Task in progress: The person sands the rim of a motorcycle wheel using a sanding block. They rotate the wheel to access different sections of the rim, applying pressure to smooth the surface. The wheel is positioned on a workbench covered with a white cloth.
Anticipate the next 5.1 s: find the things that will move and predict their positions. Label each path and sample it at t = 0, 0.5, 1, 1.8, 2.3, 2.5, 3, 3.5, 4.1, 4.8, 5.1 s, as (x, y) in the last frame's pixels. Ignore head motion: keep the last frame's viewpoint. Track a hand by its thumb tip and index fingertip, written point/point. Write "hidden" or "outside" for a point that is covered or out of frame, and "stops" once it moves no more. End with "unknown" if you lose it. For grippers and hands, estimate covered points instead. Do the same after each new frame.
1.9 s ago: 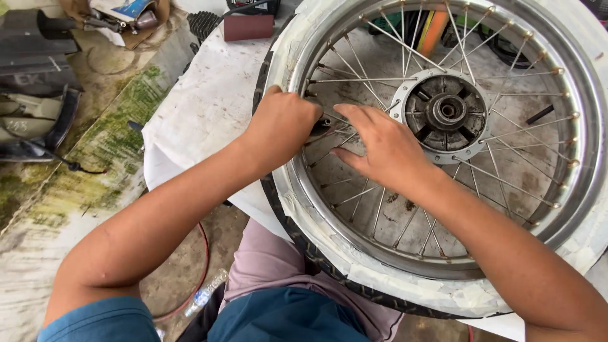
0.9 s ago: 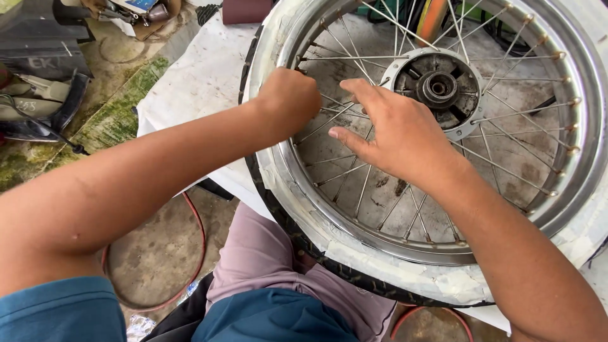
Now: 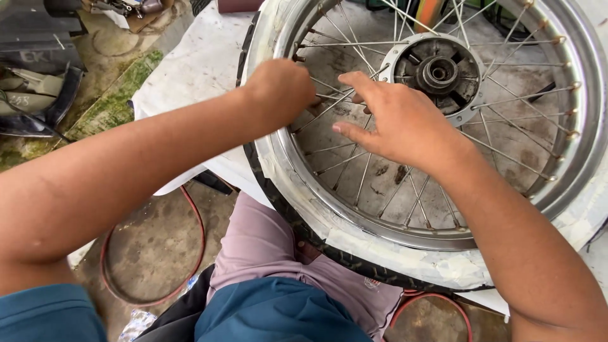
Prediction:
folded reddish-brown sandpaper: (313, 103) (317, 101) (317, 104) (304, 94) (316, 114) (301, 116) (308, 120) (309, 121) (310, 116) (317, 123) (321, 127)
left hand: (282, 103)/(287, 110) (294, 87)/(295, 96) (293, 94)/(295, 90) (305, 95)/(281, 97) (305, 105)/(301, 102) (298, 105)/(284, 104) (308, 110)/(296, 116) (290, 110)/(294, 111) (294, 117)/(287, 106) (291, 116)/(290, 116) (302, 130)/(293, 133)
right hand: (338, 129)/(343, 79) (336, 132)/(342, 82) (340, 133)/(343, 85) (341, 135)/(343, 83) (345, 132)/(345, 81) (343, 131)/(344, 81) (345, 133)/(344, 80) (350, 129)/(348, 79) stops

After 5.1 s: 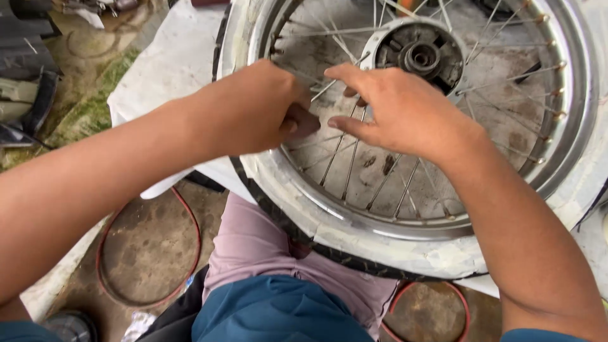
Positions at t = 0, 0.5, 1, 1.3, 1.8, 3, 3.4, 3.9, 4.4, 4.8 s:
folded reddish-brown sandpaper: (303, 122) (317, 145) (311, 137) hidden hidden (304, 141) (316, 155) (320, 160) (311, 162) (300, 162)
left hand: (284, 125)/(274, 129) (297, 138)/(299, 150) (315, 132)/(295, 134) (295, 127)/(306, 120) (299, 142)/(310, 137) (286, 129)/(291, 129) (310, 146)/(296, 139) (311, 151)/(313, 150) (290, 153)/(295, 152) (315, 170)/(280, 154)

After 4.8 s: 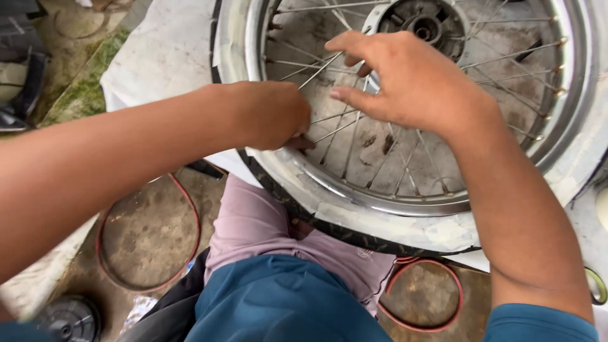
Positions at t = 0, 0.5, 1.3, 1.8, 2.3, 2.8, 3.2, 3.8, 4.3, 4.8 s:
folded reddish-brown sandpaper: (300, 143) (312, 105) (324, 164) (337, 160) (324, 152) (325, 147) (329, 154) (316, 156) (312, 151) (319, 151)
left hand: (315, 151)/(280, 136) (302, 100)/(300, 73) (295, 53)/(289, 21) (289, 49)/(285, 32) (289, 48)/(288, 36) (289, 48)/(289, 37) (288, 48)/(287, 37) (288, 48)/(290, 39) (287, 48)/(289, 41) (283, 46)/(284, 44)
right hand: (338, 100)/(332, 50) (299, 144)/(298, 86) (324, 188)/(318, 156) (360, 176)/(324, 158) (335, 165)/(310, 147) (318, 156)/(316, 146) (351, 171)/(332, 166) (331, 156)/(312, 152) (313, 153)/(305, 146) (339, 161)/(314, 152)

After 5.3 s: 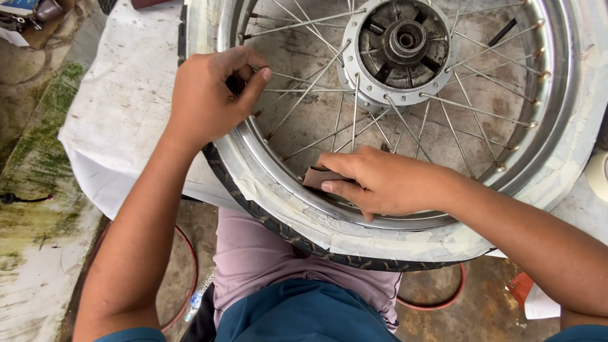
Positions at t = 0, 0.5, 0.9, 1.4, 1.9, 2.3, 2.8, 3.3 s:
folded reddish-brown sandpaper: (322, 179) (318, 175) (312, 182) (306, 178) (338, 175) (341, 164) (341, 166) (332, 188)
left hand: (264, 72)/(263, 72) (267, 73)/(266, 75) (265, 74)/(265, 73) (264, 72)/(264, 75) (273, 84)/(269, 82) stops
right hand: (323, 189)/(340, 189) (321, 194)/(323, 178) (313, 194)/(316, 183) (313, 187)/(312, 175) (346, 190)/(337, 182) (345, 172)/(342, 165) (352, 162)/(343, 158) (345, 191)/(326, 191)

